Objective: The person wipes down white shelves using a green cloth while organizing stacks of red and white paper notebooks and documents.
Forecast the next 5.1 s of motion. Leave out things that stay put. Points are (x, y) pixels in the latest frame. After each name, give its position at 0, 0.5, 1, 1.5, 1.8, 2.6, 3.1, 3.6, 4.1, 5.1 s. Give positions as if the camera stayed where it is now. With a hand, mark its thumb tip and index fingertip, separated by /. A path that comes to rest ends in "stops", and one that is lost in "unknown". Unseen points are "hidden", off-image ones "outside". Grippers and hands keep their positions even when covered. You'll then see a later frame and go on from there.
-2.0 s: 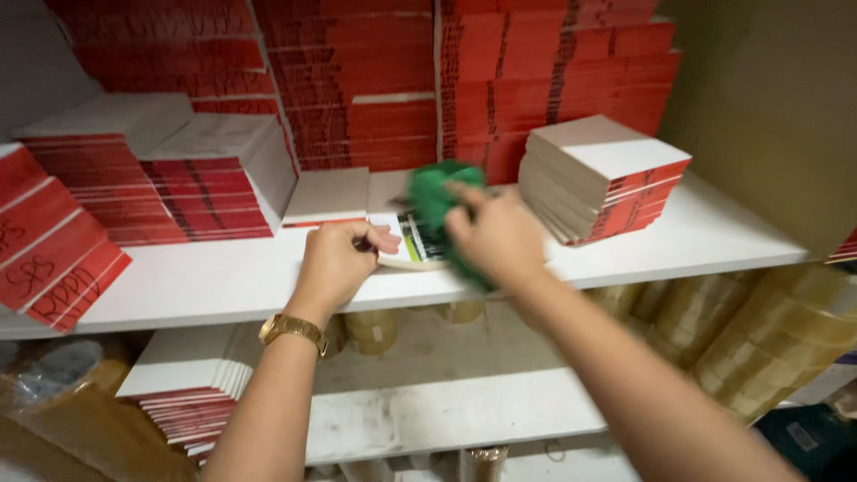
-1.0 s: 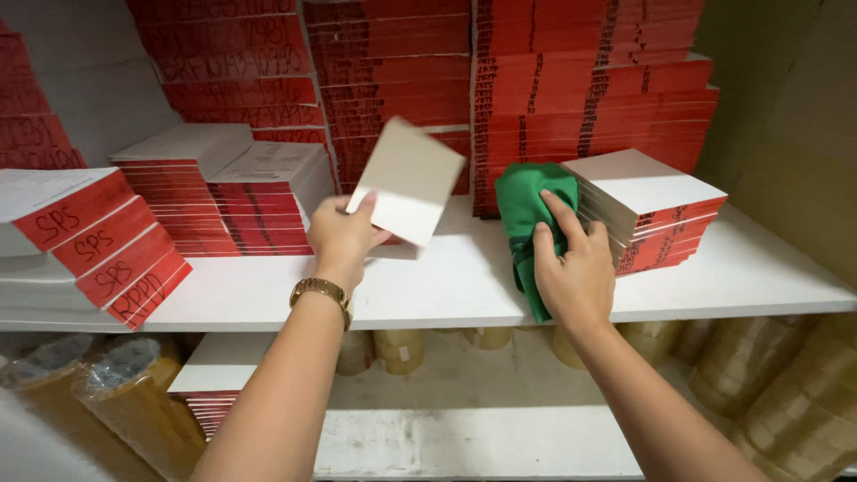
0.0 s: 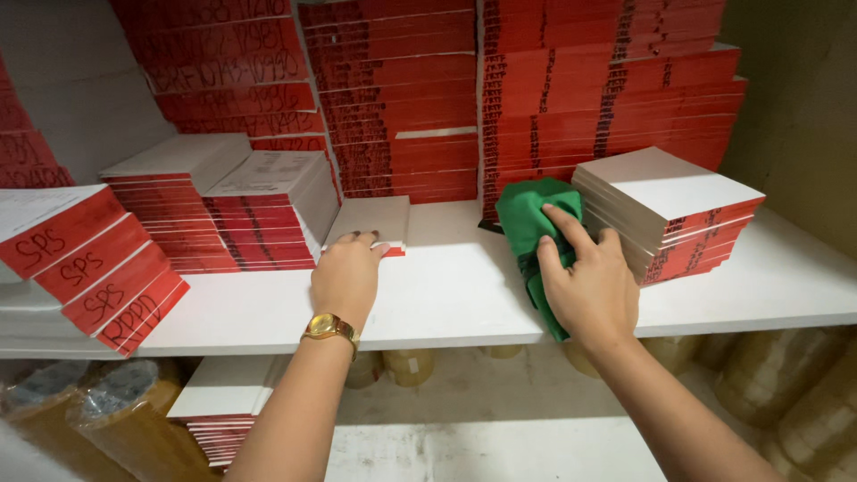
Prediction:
green cloth: (536, 241) (536, 240) (531, 242) (540, 236) (537, 227) (540, 253) (540, 246) (405, 242) (539, 252) (583, 228)
white notepad with red spine and printed cover: (668, 183) (668, 183) (668, 183) (668, 183) (668, 176) (580, 183) (463, 298) (490, 280) (452, 290) (469, 226)
left hand: (385, 249)/(375, 242) (390, 252)/(380, 243) (407, 255)/(383, 217) (636, 265)/(653, 207) (650, 236)/(640, 227) (532, 187)/(522, 172) (404, 276)/(415, 264) (394, 279)/(391, 263) (397, 276)/(398, 254) (415, 258)/(397, 244)
right hand: (545, 243)/(545, 213) (545, 244)/(546, 213) (544, 244)/(546, 213) (599, 217)/(602, 190) (600, 238)/(603, 217) (551, 250)/(557, 231) (552, 249)/(552, 220) (415, 241)/(417, 210) (541, 251)/(542, 226) (610, 243)/(625, 196)

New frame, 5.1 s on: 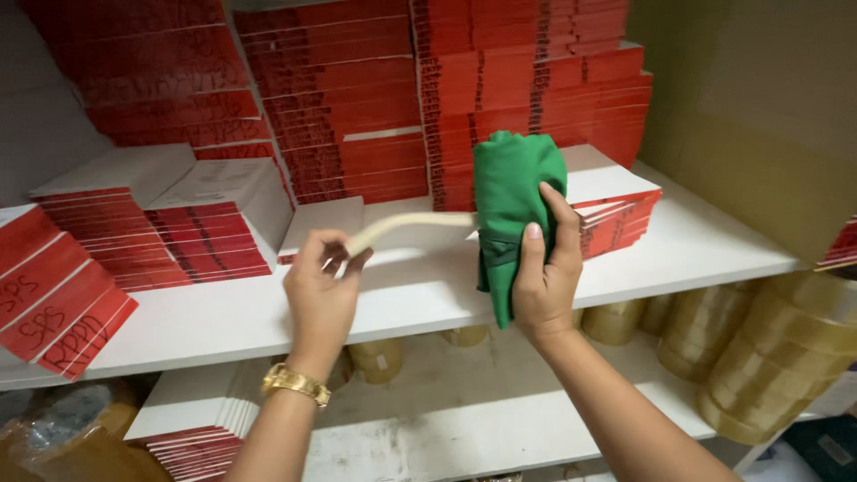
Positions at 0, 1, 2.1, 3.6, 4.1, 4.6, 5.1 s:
green cloth: (516, 214) (449, 234) (496, 221) (487, 224) (486, 225) (485, 231) (496, 287)
white notepad with red spine and printed cover: (415, 221) (417, 282) (336, 193) (327, 222) (331, 220) (322, 224) (322, 224)
white notepad with red spine and cream face: (603, 175) (603, 175) (603, 175) (603, 175) (603, 175) (603, 175) (586, 181)
left hand: (368, 256)/(349, 244) (385, 298)/(402, 294) (305, 226)/(288, 231) (324, 255)/(321, 240) (343, 245)/(340, 232) (445, 198)/(446, 176) (538, 203)/(547, 190)
right hand: (539, 226)/(548, 183) (450, 238)/(446, 219) (508, 215)/(504, 188) (499, 217)/(495, 192) (498, 217)/(493, 193) (496, 221)/(494, 203) (502, 234)/(506, 229)

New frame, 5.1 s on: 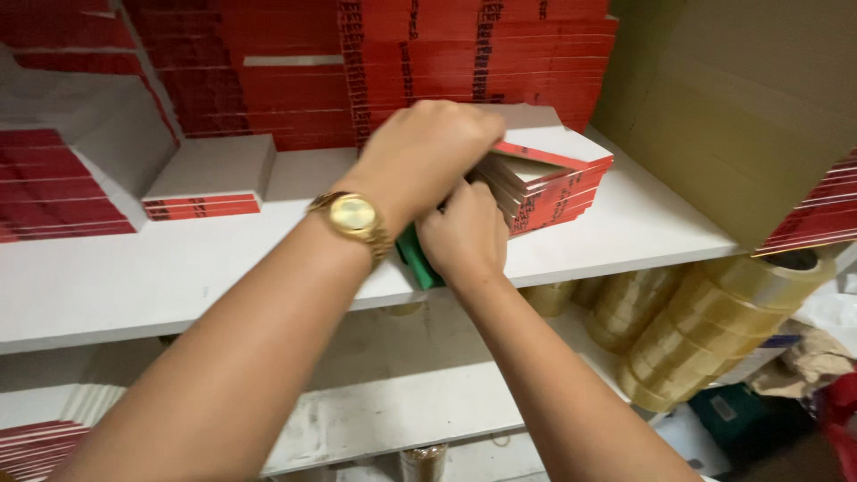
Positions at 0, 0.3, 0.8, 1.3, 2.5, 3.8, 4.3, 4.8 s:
green cloth: (416, 258) (415, 252) (405, 159) (297, 208) (350, 214) (362, 216) (397, 202) (350, 201)
white notepad with red spine and cream face: (529, 138) (386, 185) (327, 248) (298, 249) (321, 250) (323, 252) (323, 249) (315, 252)
left hand: (470, 160)/(481, 144) (294, 191)/(311, 175) (252, 220)/(261, 208) (252, 216)/(258, 214) (246, 217)/(252, 216) (274, 264)/(273, 224) (263, 264)/(265, 219) (264, 263)/(266, 219)
right hand: (425, 195)/(433, 189) (424, 189)/(438, 173) (422, 167)/(425, 122) (299, 211)/(299, 186) (347, 216)/(344, 191) (331, 256)/(341, 198) (375, 243)/(380, 192) (331, 252)/(329, 196)

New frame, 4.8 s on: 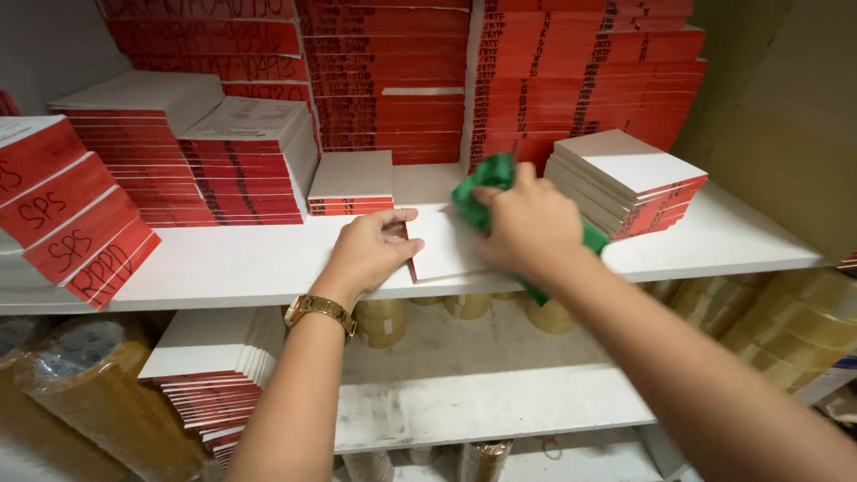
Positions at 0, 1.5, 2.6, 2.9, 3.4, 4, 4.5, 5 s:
green cloth: (493, 204) (478, 215) (544, 204) stops
white notepad with red spine and cream face: (455, 244) (446, 248) (463, 237) (433, 185) (352, 174) (352, 174) (357, 170) (364, 166)
left hand: (420, 250)/(413, 216) (407, 270)/(424, 266) (411, 264)/(417, 251) (383, 193)/(387, 191) (330, 193)/(331, 208) (374, 205)/(369, 207) (376, 199)/(375, 183) (394, 207)/(397, 193)
right hand: (478, 243)/(472, 199) (464, 232)/(464, 196) (531, 214)/(536, 177) (539, 218)/(543, 179) stops

